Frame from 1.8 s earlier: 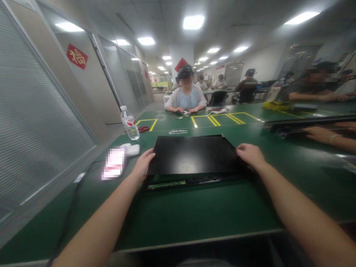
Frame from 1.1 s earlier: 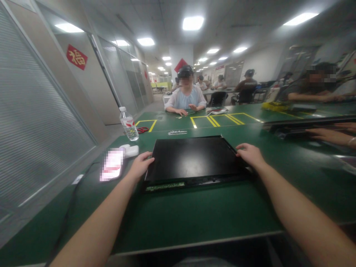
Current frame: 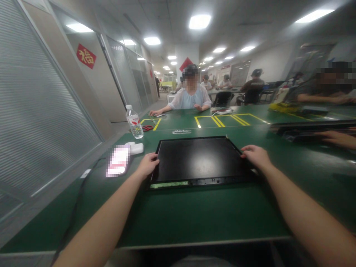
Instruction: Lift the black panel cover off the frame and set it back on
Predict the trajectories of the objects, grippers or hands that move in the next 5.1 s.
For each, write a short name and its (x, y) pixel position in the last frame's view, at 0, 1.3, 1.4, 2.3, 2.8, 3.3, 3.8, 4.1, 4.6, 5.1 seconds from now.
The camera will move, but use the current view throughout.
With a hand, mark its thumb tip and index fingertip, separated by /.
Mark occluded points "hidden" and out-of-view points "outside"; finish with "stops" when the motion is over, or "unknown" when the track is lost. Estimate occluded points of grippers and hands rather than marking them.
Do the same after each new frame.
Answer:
left hand: (160, 161)/(161, 158) (159, 162)/(162, 159) (159, 162)/(161, 159) (154, 161)/(152, 162) (154, 166)/(159, 163) (156, 158)/(156, 154) (156, 156)/(154, 151) (157, 155)/(156, 151) (161, 155)/(159, 151) (155, 156)/(159, 151)

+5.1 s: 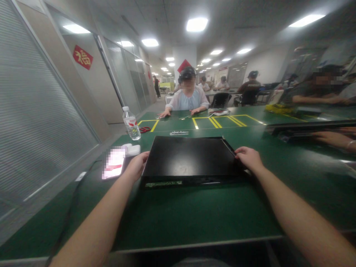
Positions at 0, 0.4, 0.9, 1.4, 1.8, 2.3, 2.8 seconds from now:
flat black panel cover: (192, 156) (190, 153) (192, 151) (193, 148) (195, 146) (209, 139) hidden
left hand: (152, 158)/(156, 153) (153, 151)/(156, 145) (154, 155)/(157, 143) (151, 153)/(153, 141) (147, 152)/(151, 146) (149, 152)/(150, 152) (152, 166)/(152, 160)
right hand: (240, 156)/(235, 154) (239, 156)/(235, 154) (240, 154)/(237, 152) (238, 148)/(237, 148) (240, 145)/(235, 144) (248, 144)/(248, 140) unknown

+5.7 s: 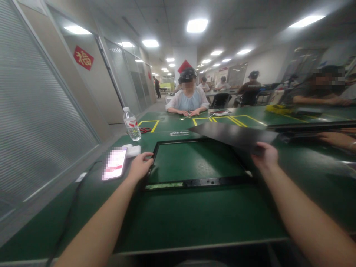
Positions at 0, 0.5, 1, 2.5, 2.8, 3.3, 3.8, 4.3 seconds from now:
flat black panel cover: (235, 136) (207, 144) (192, 150) (185, 152) (185, 152) (193, 154) stops
left hand: (152, 161)/(153, 156) (147, 152)/(152, 151) (150, 154)/(151, 149) (147, 154)/(148, 149) (146, 154)/(147, 149) (155, 158)/(154, 152) stops
right hand: (257, 144)/(262, 142) (248, 145)/(245, 141) unknown

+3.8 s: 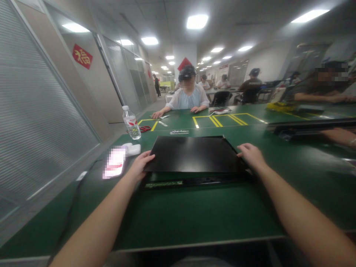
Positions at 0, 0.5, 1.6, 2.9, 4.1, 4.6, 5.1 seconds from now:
left hand: (157, 157)/(156, 152) (157, 157)/(156, 152) (158, 157)/(156, 151) (160, 164)/(156, 157) (157, 165)/(156, 164) (155, 164)/(155, 159) (150, 163)/(149, 165)
right hand: (238, 148)/(238, 150) (237, 149)/(237, 151) (238, 153)/(237, 154) (239, 153)/(237, 153) (239, 154)/(237, 155) (238, 154)/(236, 154) (239, 158)/(239, 158)

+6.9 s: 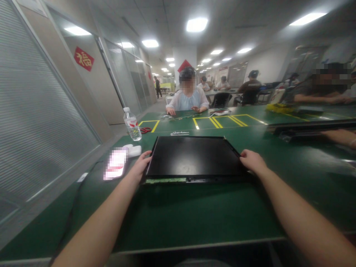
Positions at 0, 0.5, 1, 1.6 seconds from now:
left hand: (156, 155)/(152, 152) (157, 156)/(158, 153) (162, 160)/(156, 157) (161, 157)/(157, 151)
right hand: (242, 159)/(240, 159) (242, 160)/(240, 159) (242, 161)/(240, 160) (235, 153)/(235, 154)

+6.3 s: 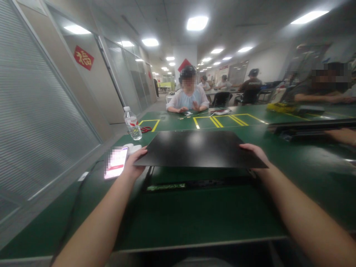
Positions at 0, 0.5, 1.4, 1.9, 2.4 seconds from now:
flat black panel cover: (197, 148) (191, 150) (194, 155) stops
left hand: (148, 152)/(151, 146) (145, 152)/(147, 146) (156, 158)/(154, 153) (158, 159)/(156, 155) (162, 159)/(157, 154)
right hand: (238, 148)/(232, 148) (239, 150)/(237, 147) (240, 151)/(240, 148) (239, 153)/(239, 150) (237, 153)/(237, 150)

